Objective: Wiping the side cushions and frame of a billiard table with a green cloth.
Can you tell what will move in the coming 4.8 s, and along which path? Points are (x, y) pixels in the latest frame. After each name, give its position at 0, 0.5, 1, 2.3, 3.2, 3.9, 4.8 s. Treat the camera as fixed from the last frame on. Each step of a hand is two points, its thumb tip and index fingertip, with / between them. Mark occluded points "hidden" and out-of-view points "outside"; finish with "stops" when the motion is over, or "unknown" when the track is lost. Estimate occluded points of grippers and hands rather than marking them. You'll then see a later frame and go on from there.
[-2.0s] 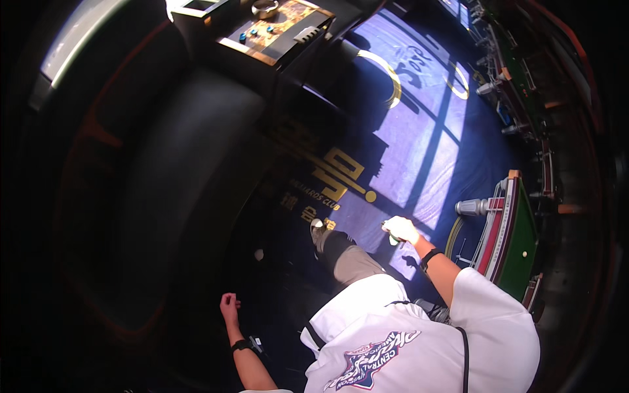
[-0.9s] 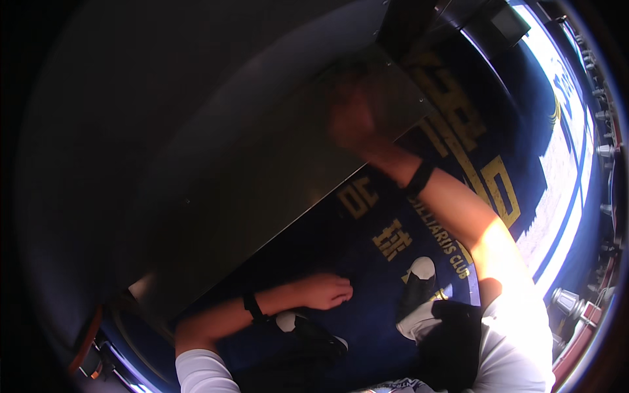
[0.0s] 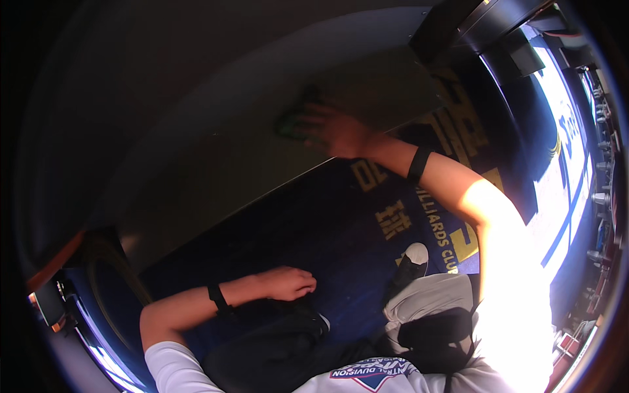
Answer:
green and gray cloth: (295, 120) (427, 84) (280, 142) (272, 156) (295, 122) (221, 177) (265, 172)
left hand: (305, 290)/(308, 288) (297, 301)/(298, 297) (308, 276)/(310, 273) (335, 298)/(339, 294) (340, 284)/(343, 280) (330, 292)/(331, 288) (276, 199)/(286, 190)
right hand: (315, 138)/(303, 121) (407, 105)/(408, 89) (315, 161)/(300, 140) (292, 185)/(278, 164) (284, 107)/(296, 83) (258, 204)/(238, 192) (276, 122)/(248, 142)

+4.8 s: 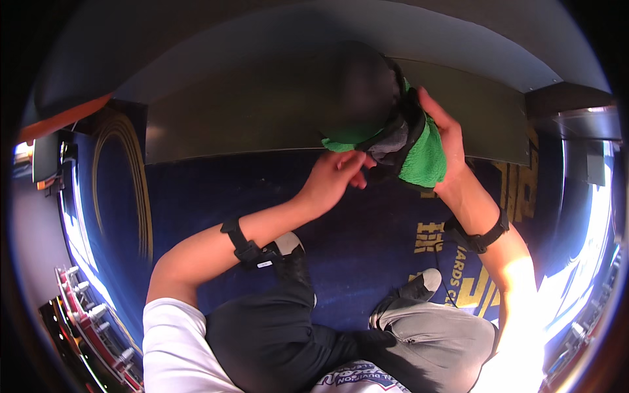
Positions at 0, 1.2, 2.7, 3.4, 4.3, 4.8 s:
green and gray cloth: (388, 128) (159, 143) (188, 123) stops
left hand: (367, 159)/(379, 156) (158, 136)/(160, 129) (330, 193)/(322, 202) (344, 207)/(316, 228) (342, 209)/(308, 235) (340, 213)/(302, 239)
right hand: (426, 90)/(387, 89) (388, 138)/(378, 125) (354, 194)/(349, 182) (366, 198)/(352, 195) (365, 204)/(350, 197) (365, 204)/(348, 198)

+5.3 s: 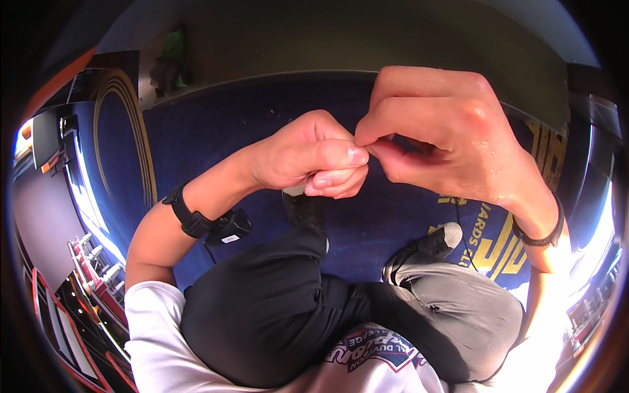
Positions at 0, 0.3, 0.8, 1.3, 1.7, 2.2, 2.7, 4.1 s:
left hand: (368, 152)/(308, 185) (363, 157)/(292, 184) (359, 150)/(295, 175) (358, 166)/(284, 181) (356, 169)/(288, 184) (340, 157)/(279, 167) (356, 134)/(287, 158) (227, 41)/(229, 39)
right hand: (391, 139)/(375, 132) (394, 142)/(376, 136) (388, 141)/(372, 132) (394, 153)/(373, 140) (384, 145)/(366, 140) (370, 148)/(358, 125) (386, 123)/(372, 117) (383, 105)/(387, 97)

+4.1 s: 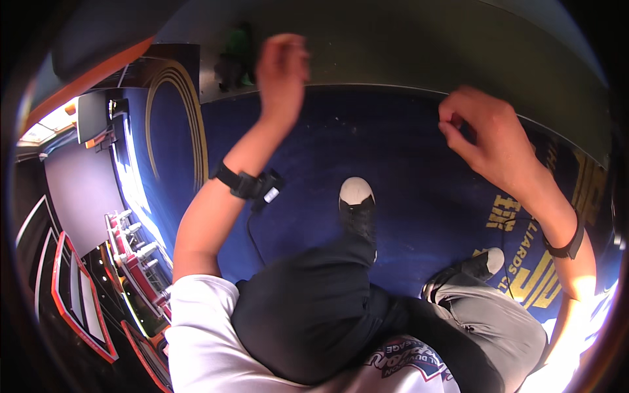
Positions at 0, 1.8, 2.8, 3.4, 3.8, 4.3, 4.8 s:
green and gray cloth: (236, 59) (248, 77) hidden (305, 13) (561, 112) (223, 71) (244, 49)
left hand: (297, 46)/(298, 44) (241, 66)/(240, 55) (388, 72)/(390, 47) outside (530, 106)/(543, 96) (225, 93)/(221, 85) (257, 52)/(251, 49)
right hand: (450, 129)/(455, 121) (397, 208)/(398, 202) (399, 211)/(402, 202) (403, 217)/(398, 213) (411, 217)/(405, 213) (412, 220)/(418, 207) (420, 213)/(424, 201)

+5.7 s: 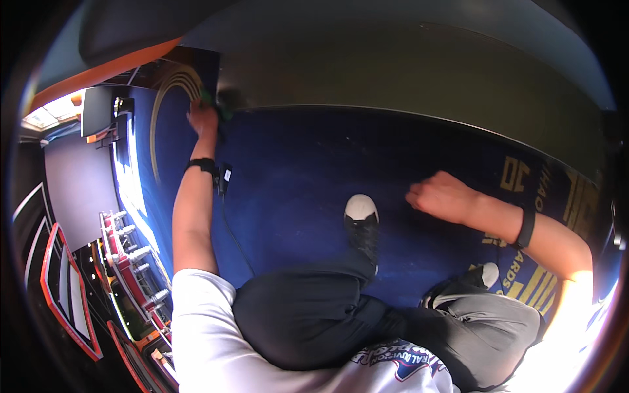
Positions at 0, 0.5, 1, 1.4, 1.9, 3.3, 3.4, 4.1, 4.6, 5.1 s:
green and gray cloth: (218, 103) (471, 73) (463, 60) (549, 88) hidden hidden hidden (438, 66) (572, 118) (589, 145)
left hand: (206, 100)/(201, 99) (444, 72)/(441, 57) (387, 223)/(397, 223) (383, 218)/(393, 217) (394, 211)/(404, 210) (401, 224)/(410, 224) (396, 221)/(405, 221) (397, 219)/(406, 219) (393, 223)/(404, 225) (389, 219)/(398, 220)
right hand: (424, 203)/(420, 199) (459, 111)/(474, 76) (422, 90)/(431, 66) (578, 128)/(585, 120) (590, 118)/(593, 107) (586, 111)/(587, 106) (585, 111)/(586, 105) (461, 77)/(453, 58) (575, 122)/(577, 107) (598, 162)/(602, 165)

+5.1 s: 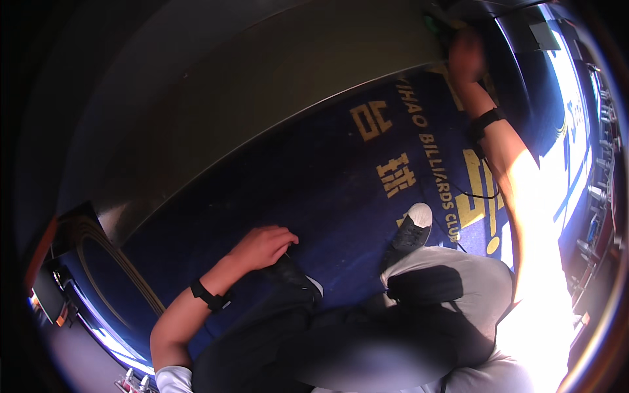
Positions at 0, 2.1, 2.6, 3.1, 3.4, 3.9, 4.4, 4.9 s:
green and gray cloth: (440, 28) (341, 100) (335, 106) (396, 77) (306, 118) (335, 108) (272, 141) (250, 183)
left hand: (286, 247)/(294, 242) (278, 243)/(285, 238) (280, 243)/(287, 238) (268, 247)/(274, 241) (285, 246)/(291, 240) (282, 242)/(287, 237) (275, 249)/(279, 243) (288, 225)/(268, 193)
right hand: (461, 34)/(469, 32) (381, 100)/(378, 94) (350, 87)/(342, 84) (412, 64)/(402, 56) (310, 106)/(301, 104) (367, 99)/(363, 88) (268, 123)/(257, 124) (261, 161)/(249, 169)

